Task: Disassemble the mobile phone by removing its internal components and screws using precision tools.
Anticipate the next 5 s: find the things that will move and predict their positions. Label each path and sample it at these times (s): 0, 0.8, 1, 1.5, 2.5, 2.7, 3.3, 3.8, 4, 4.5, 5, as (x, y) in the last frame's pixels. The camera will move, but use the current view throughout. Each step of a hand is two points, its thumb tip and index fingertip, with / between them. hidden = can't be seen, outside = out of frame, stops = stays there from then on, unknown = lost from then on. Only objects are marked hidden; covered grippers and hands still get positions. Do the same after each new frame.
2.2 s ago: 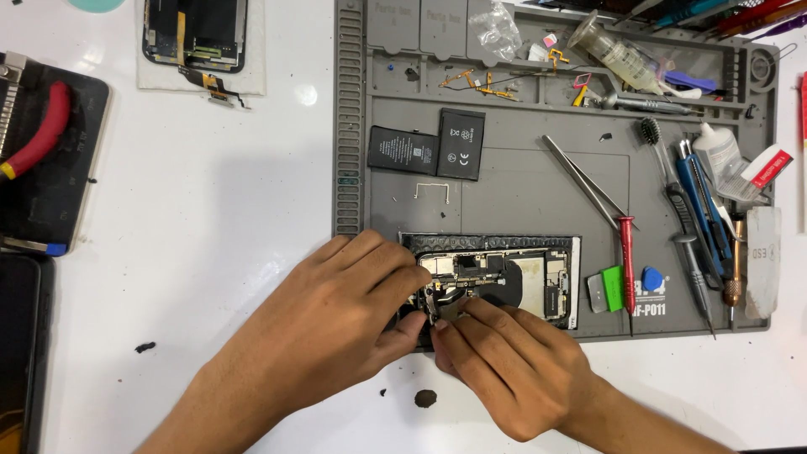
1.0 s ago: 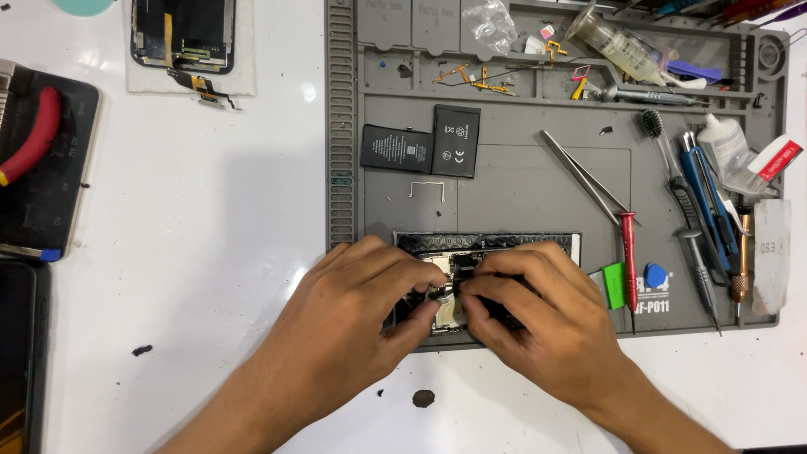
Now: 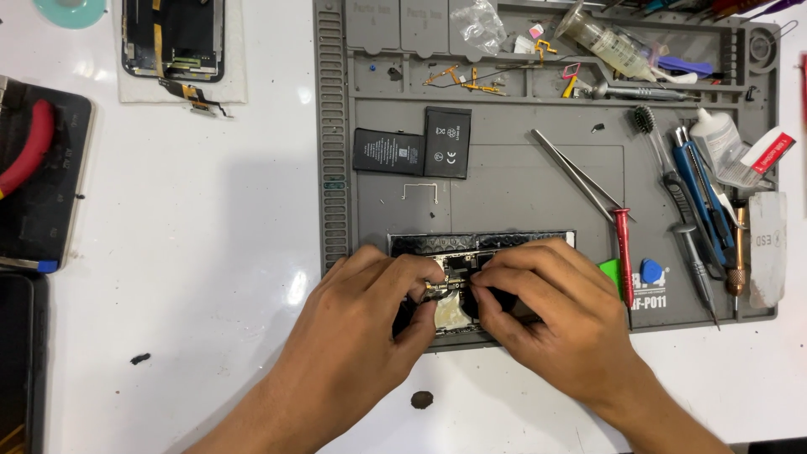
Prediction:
small camera module with flex cables: (438, 290) (445, 284) (445, 284) (449, 281) (443, 280) (445, 282) (449, 286) (439, 249) (425, 188) (446, 140) (443, 137)
opened phone chassis: (474, 289) (477, 287) (476, 286) (479, 285) (475, 284) (476, 285) (485, 286) (491, 290) stops
left hand: (427, 307)/(437, 277) (432, 299)/(437, 277) (433, 298)/(439, 270) (435, 299)/(436, 256) (435, 297)/(438, 248) (435, 300)/(439, 250) (433, 302)/(442, 252) (413, 262)/(425, 241) (397, 197)/(409, 180) (426, 130)/(438, 125) (435, 127)/(431, 120)
right hand: (474, 282)/(483, 281) (458, 295)/(476, 288) (459, 295)/(479, 286) (450, 299)/(488, 291) (451, 295)/(472, 297) (456, 299)/(477, 298) (458, 300)/(477, 299) (543, 281)/(555, 272) (591, 258)/(592, 259) (589, 240)/(590, 238) (599, 191)/(601, 176)

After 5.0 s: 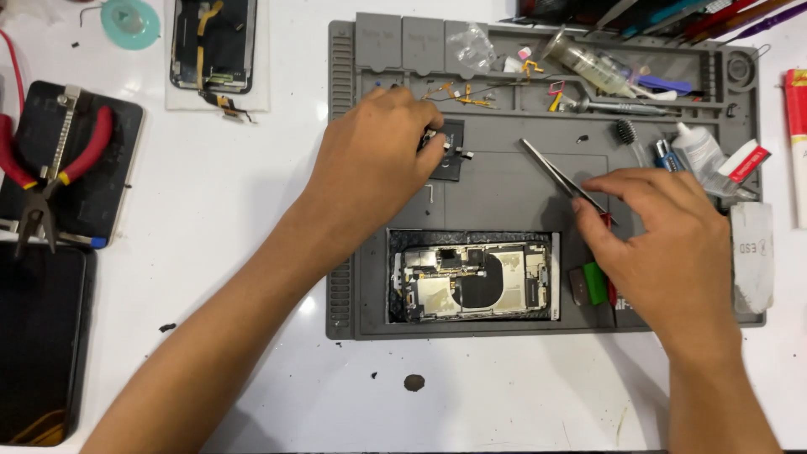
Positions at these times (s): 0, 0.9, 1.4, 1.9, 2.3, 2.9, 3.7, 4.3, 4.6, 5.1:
red precision screwdriver: (610, 271) (610, 271) (610, 271) (630, 258) (735, 261) (702, 286) stops
gray precision screwdriver: (693, 279) (693, 279) (693, 279) (693, 279) (693, 279) (693, 275) (603, 237) (590, 254) (501, 267) (491, 263)
opened phone chassis: (473, 282) (479, 297) (478, 298) (471, 295) (479, 290) (489, 290) (487, 289) (488, 291) (479, 290) (480, 291)
left hand: (436, 137)/(433, 132) (427, 283)/(424, 264) (434, 281)/(430, 262) (425, 281)/(427, 253) (430, 287)/(434, 253) (438, 290)/(436, 253) (451, 276)/(439, 278) (450, 284)/(448, 271) (450, 285)/(446, 258) (428, 282)/(450, 258)
right hand: (588, 198)/(589, 185) (569, 195)/(571, 180) (626, 209)/(637, 186) (638, 270)/(637, 259) (742, 260)/(747, 255) (711, 290)/(720, 283) (592, 255)/(715, 210) (575, 267)/(670, 262) (501, 286)/(540, 268) (493, 276)/(528, 267)

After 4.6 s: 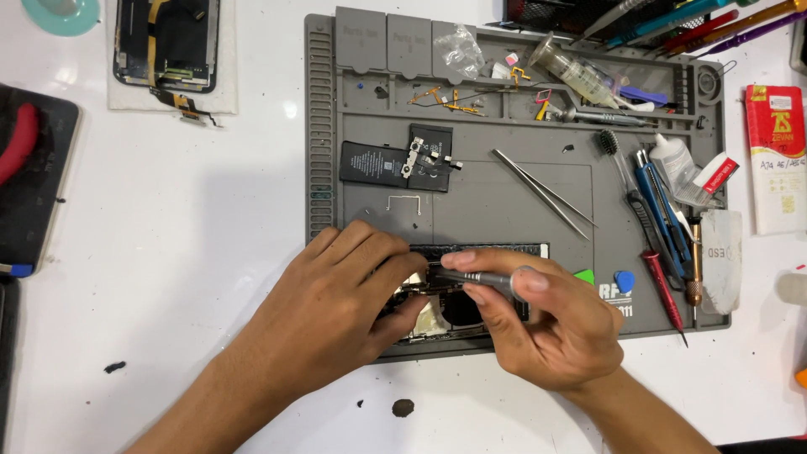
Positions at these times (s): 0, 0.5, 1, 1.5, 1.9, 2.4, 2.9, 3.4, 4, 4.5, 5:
gray precision screwdriver: (479, 279) (469, 274) (454, 279) (457, 269) (449, 271) (455, 273) (463, 270) (468, 269) (465, 269) (471, 266) (461, 271)
left hand: (424, 294)/(420, 266) (401, 292)/(424, 266) (401, 291)/(419, 266) (425, 350)/(419, 258) (418, 347)/(422, 260) (418, 346)/(423, 260) (413, 353)/(423, 260) (435, 349)/(429, 262) (360, 236)/(372, 218) (357, 239)/(378, 222) (352, 236)/(365, 218)
right hand: (476, 295)/(518, 280) (469, 284)/(505, 277) (448, 288)/(482, 286) (446, 284)/(489, 269) (444, 284)/(482, 271) (455, 284)/(482, 275) (470, 285)/(493, 261) (461, 280)/(499, 263) (462, 279)/(497, 264) (461, 291)/(503, 254) (453, 296)/(489, 262)

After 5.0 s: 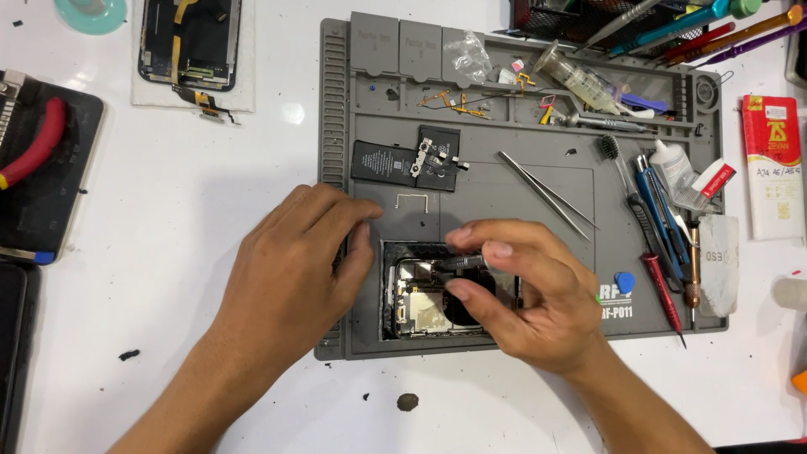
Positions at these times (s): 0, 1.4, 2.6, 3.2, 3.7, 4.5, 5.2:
gray precision screwdriver: (467, 262) (623, 223) (610, 222) (629, 229) hidden hidden (640, 301)
metal tweezers: (549, 194) (549, 194) (549, 194) (549, 194) (544, 190) (492, 300) (477, 261)
opened phone chassis: (463, 296) (474, 292) (476, 286) (479, 292) (474, 294) (457, 286) (461, 284)
left hand: (360, 229)/(373, 212) (425, 260)/(417, 263) (401, 260)/(409, 259) (425, 264)/(408, 262) (423, 260)/(428, 252) (461, 319)/(451, 293) (401, 270)/(427, 259)
right hand: (458, 288)/(494, 253) (616, 233)/(701, 183) (598, 238)/(668, 178) (628, 263)/(646, 204) (538, 219)/(550, 181) (514, 328)/(526, 280) (495, 274)/(492, 264)

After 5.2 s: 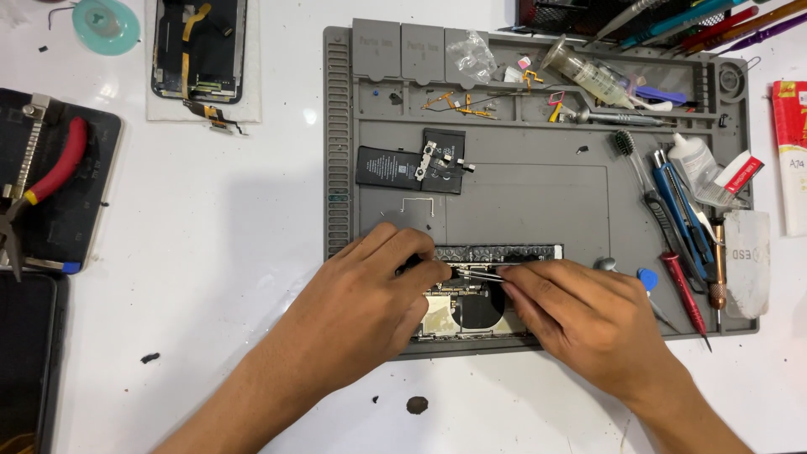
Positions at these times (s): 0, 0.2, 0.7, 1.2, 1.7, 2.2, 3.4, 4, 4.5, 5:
metal tweezers: (493, 275) (493, 274) (491, 272) (491, 273) (492, 274) (491, 275) (501, 214) (561, 225) (585, 227) (585, 227)
left hand: (416, 283)/(442, 273) (411, 283)/(450, 277) (408, 283)/(450, 260) (409, 283)/(450, 260) (412, 281)/(450, 258) (412, 285)/(452, 257) (424, 285)/(431, 270) (437, 291)/(432, 270) stops
right hand: (512, 286)/(509, 275) (510, 284)/(506, 273) (506, 283)/(506, 276) (507, 281)/(509, 271) (504, 280)/(505, 275) (504, 283)/(509, 276) (511, 220)/(513, 212) (552, 250)/(560, 232) (478, 298)/(495, 260) (474, 296)/(483, 268)

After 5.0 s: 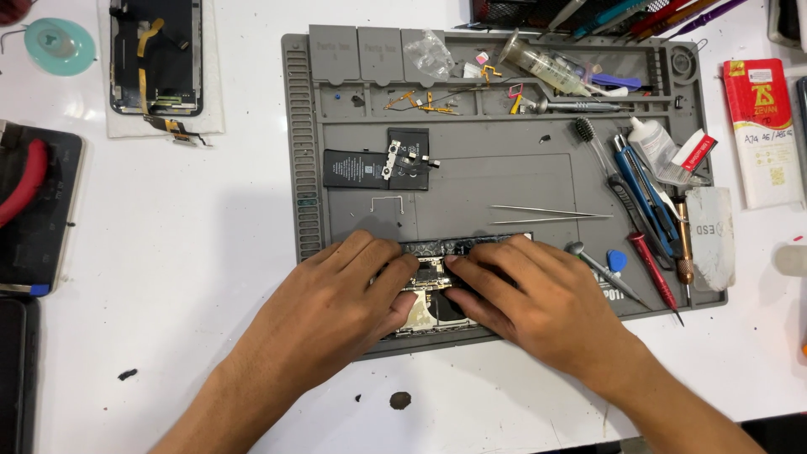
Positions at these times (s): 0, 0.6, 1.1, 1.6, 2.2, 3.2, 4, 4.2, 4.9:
left hand: (408, 286)/(407, 267) (401, 287)/(403, 271) (408, 286)/(407, 265) (402, 284)/(408, 263) (394, 300)/(411, 256) (383, 286)/(405, 256) (367, 290)/(395, 266) (372, 293)/(361, 312) (394, 330)/(393, 295)
right hand: (446, 290)/(453, 262) (446, 290)/(447, 273) (442, 302)/(447, 298) (429, 296)/(445, 294) (429, 301)/(447, 297) (416, 286)/(446, 305) (415, 285)/(442, 298) (418, 287)/(444, 300) (421, 287)/(444, 291)

